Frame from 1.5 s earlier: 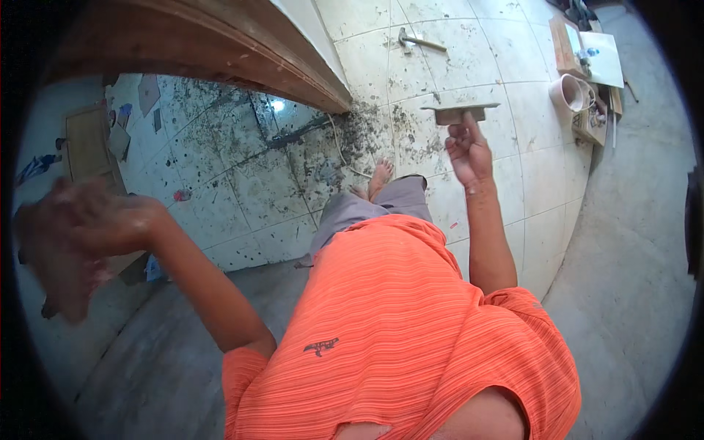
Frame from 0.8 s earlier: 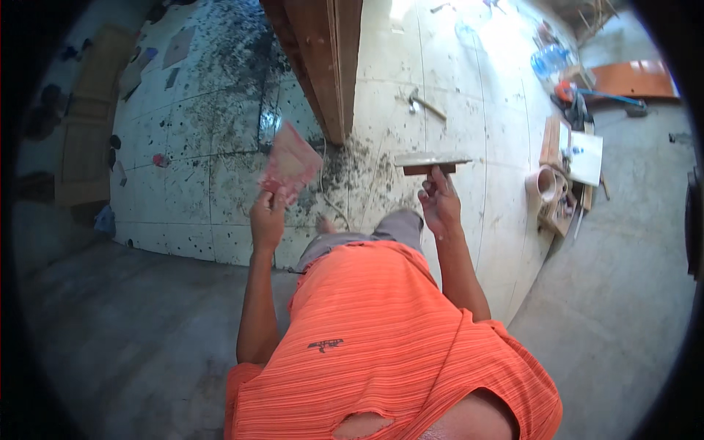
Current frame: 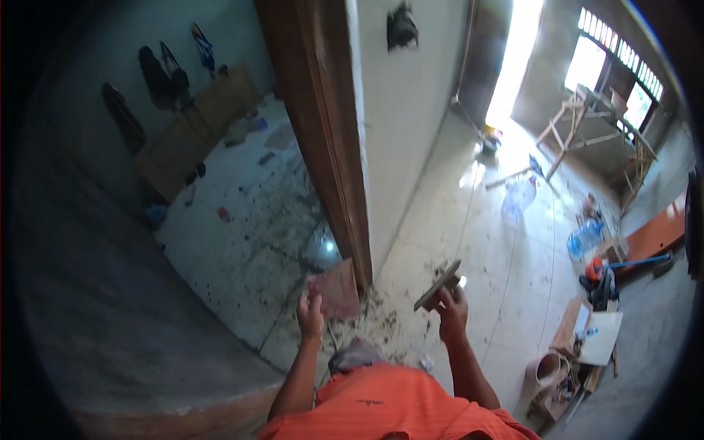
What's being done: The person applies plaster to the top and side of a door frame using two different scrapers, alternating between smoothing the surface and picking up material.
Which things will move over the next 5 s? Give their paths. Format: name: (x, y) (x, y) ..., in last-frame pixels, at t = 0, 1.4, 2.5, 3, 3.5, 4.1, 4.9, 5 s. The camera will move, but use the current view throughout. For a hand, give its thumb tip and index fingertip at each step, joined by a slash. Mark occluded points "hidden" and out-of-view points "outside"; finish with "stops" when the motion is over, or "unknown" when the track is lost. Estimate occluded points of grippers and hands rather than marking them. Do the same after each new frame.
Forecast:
rectangular plastering trowel: (438, 286) (419, 122) (398, 87) (407, 90) outside (357, 72) outside (353, 59)
red plastic scraper: (336, 290) (375, 238) (450, 173) (458, 169) (449, 182) (455, 183) (457, 177) (458, 177)
left hand: (319, 296)/(319, 291) (364, 157)/(371, 159) (416, 105)/(397, 98) (414, 116)/(396, 101) outside (355, 90)/(331, 67) (341, 0)/outside (352, 76)/(327, 51)
right hand: (446, 289)/(445, 283) (430, 126)/(416, 114) (437, 215)/(435, 179) (468, 178)/(464, 178) (465, 189)/(465, 180) (471, 186)/(466, 184) (475, 181)/(470, 176) (476, 183)/(474, 173)

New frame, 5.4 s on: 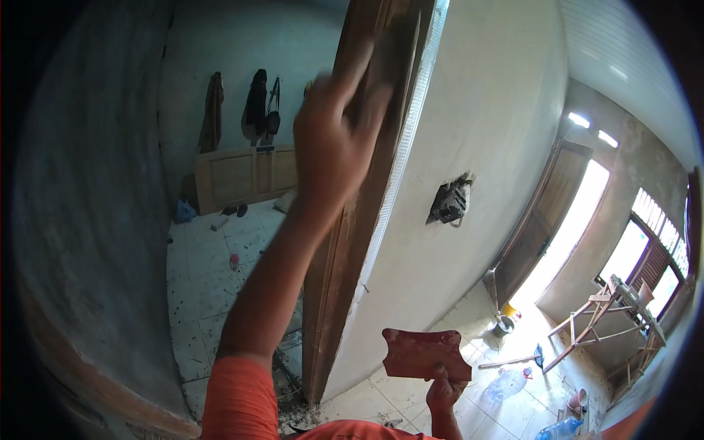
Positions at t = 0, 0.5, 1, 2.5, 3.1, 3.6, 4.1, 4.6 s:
rectangular plastering trowel: (400, 68) (400, 143) (358, 187) outside outside (361, 206) outside outside
red plastic scraper: (426, 355) (427, 353) (423, 353) (422, 341) (436, 334) (422, 342) (433, 343) (448, 333)
left hand: (384, 98)/(368, 57) (387, 161)/(379, 125) (338, 216)/(323, 185) outside outside (351, 217)/(337, 178) outside outside
right hand: (438, 368)/(442, 358) (440, 365)/(444, 354) (435, 364)/(439, 353) (432, 353)/(434, 349) (455, 343)/(448, 339) (443, 352)/(430, 348) (448, 355)/(441, 352) (463, 344)/(456, 341)

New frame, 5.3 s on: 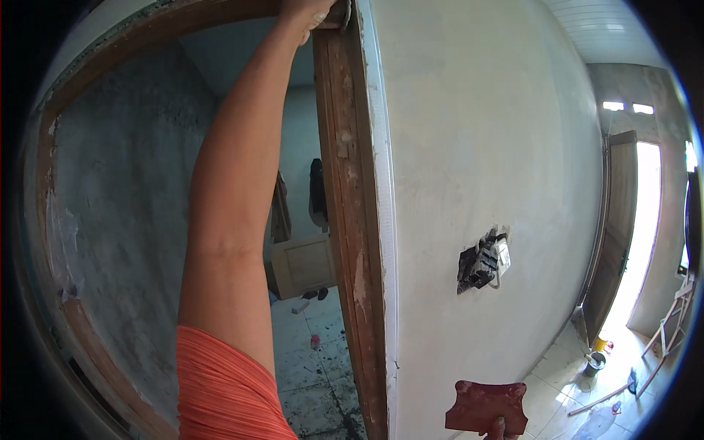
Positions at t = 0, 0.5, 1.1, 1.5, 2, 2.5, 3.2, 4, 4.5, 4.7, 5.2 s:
rectangular plastering trowel: (340, 12) (360, 144) (361, 343) (347, 65) (366, 70) (382, 267) (380, 421) (367, 249) (393, 373) (394, 393) (382, 436)
red plastic scraper: (486, 407) (478, 405) (473, 418) (467, 413) (484, 412) (463, 410) (448, 424) (471, 425) stops
left hand: outside (358, 149)/(341, 113) (355, 362)/(344, 341) (328, 48)/(312, 26) (346, 39)/(331, 25) (376, 289)/(364, 255) (375, 433)/(372, 419) (352, 239)/(339, 204) (384, 388)/(378, 371) (386, 404)/(381, 390) outside/(375, 435)
right hand: (504, 416)/(498, 414) (496, 415)/(491, 409) (495, 425)/(496, 414) (485, 427)/(502, 406) (499, 424)/(503, 412) (477, 422)/(487, 401) (464, 435)/(474, 415) (486, 439)/(496, 417) stops

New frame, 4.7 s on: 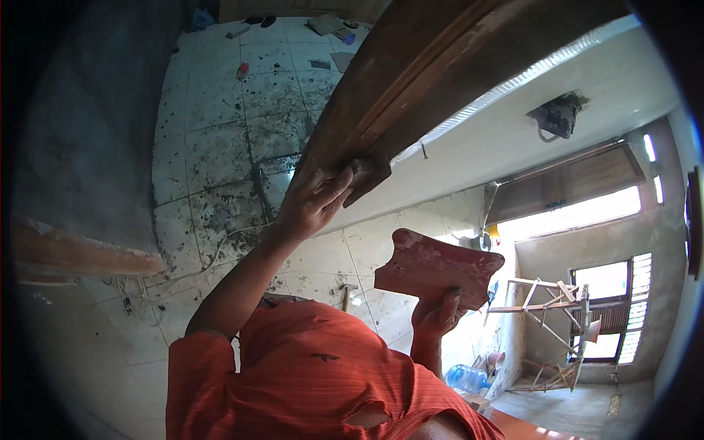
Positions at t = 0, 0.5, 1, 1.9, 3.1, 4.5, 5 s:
rectangular plastering trowel: (367, 179) (312, 223) (221, 241) (238, 269) (224, 258) (165, 227) (175, 243)
red plastic scraper: (438, 269) (438, 269) (440, 264) (433, 274) (357, 269) (243, 299) (232, 299)
left hand: (347, 191)/(354, 170) (302, 234)/(306, 219) (220, 247)/(209, 241) (230, 270)/(233, 265) (209, 258)/(226, 250) (162, 260)/(152, 200) (179, 280)/(163, 222)
right hand: (453, 295)/(469, 271) (452, 296)/(466, 271) (464, 283)/(456, 261) (450, 298)/(446, 284) (360, 298)/(364, 280) (271, 333)/(263, 316) (255, 329)/(248, 317)

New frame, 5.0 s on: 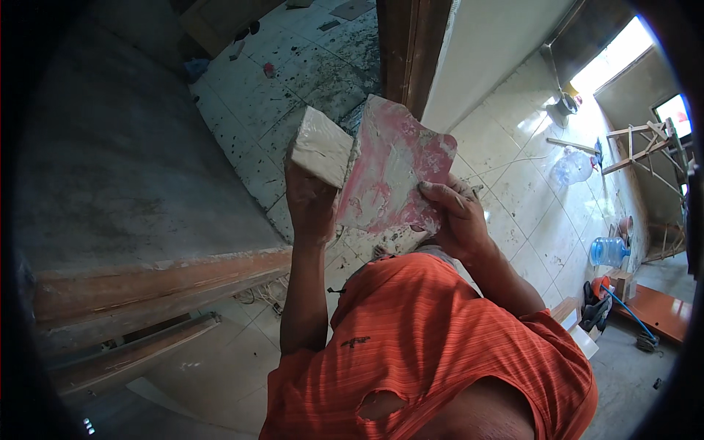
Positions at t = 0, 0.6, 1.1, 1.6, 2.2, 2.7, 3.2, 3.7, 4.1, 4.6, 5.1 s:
rectangular plastering trowel: (322, 148) (363, 178) (347, 189) (372, 177) (398, 194) (465, 192) (495, 189) (489, 204) (488, 202) (481, 200) (483, 197)
red plastic scraper: (396, 167) (409, 117) (418, 112) (383, 122) (399, 141) (370, 195) (414, 170) (418, 141) (432, 147) (418, 171) (411, 167)
left hand: (339, 177)/(302, 141) (357, 191)/(353, 164) (333, 181)/(352, 163) (355, 177)/(374, 166) (382, 194)/(393, 183) (371, 206)/(356, 205) (414, 182)/(411, 180) (428, 147)/(418, 136) (438, 156)/(432, 144) (413, 169)/(417, 173) (405, 158)/(409, 163)
right hand: (428, 185)/(417, 178) (448, 145)/(435, 135) (433, 148)/(420, 145) (394, 174)/(390, 182) (414, 199)/(392, 203) (479, 198)/(467, 198) (499, 201)/(497, 201) (495, 215)/(492, 213) (492, 205)/(487, 207) stops

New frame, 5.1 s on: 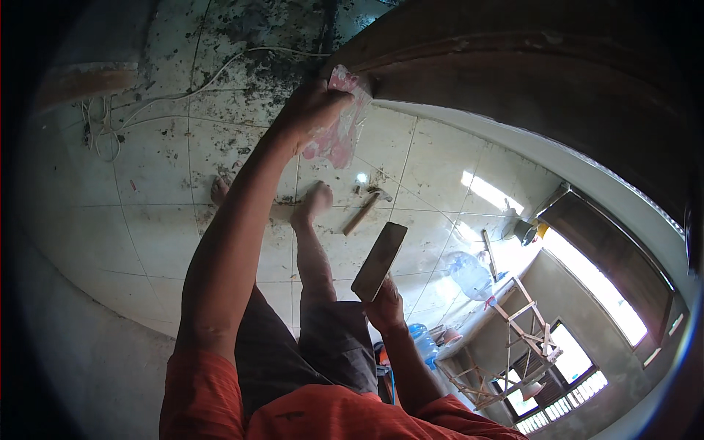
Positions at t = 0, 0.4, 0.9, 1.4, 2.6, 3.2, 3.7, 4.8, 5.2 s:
rectangular plastering trowel: (380, 262) (378, 260) (378, 263) (377, 264) (366, 260) (362, 253) (368, 246) stops
red plastic scraper: (341, 121) (349, 121) (371, 131) (432, 129) (338, 135) (374, 108) (325, 133) (339, 114) (353, 114)
left hand: (352, 98)/(346, 111) (360, 98)/(357, 111) (387, 108)/(372, 120) (437, 130)/(411, 126) (342, 158)/(344, 131) (375, 128)/(382, 107) (324, 129)/(325, 127) (344, 102)/(334, 117) (360, 104)/(344, 122)
right hand: (375, 279)/(370, 271) (361, 283)/(362, 275) (353, 292)/(362, 277) (368, 285)/(365, 272) (371, 272)/(358, 263) (368, 264)/(356, 258) (373, 256)/(359, 252) (377, 254)/(363, 245) (379, 256)/(363, 248)

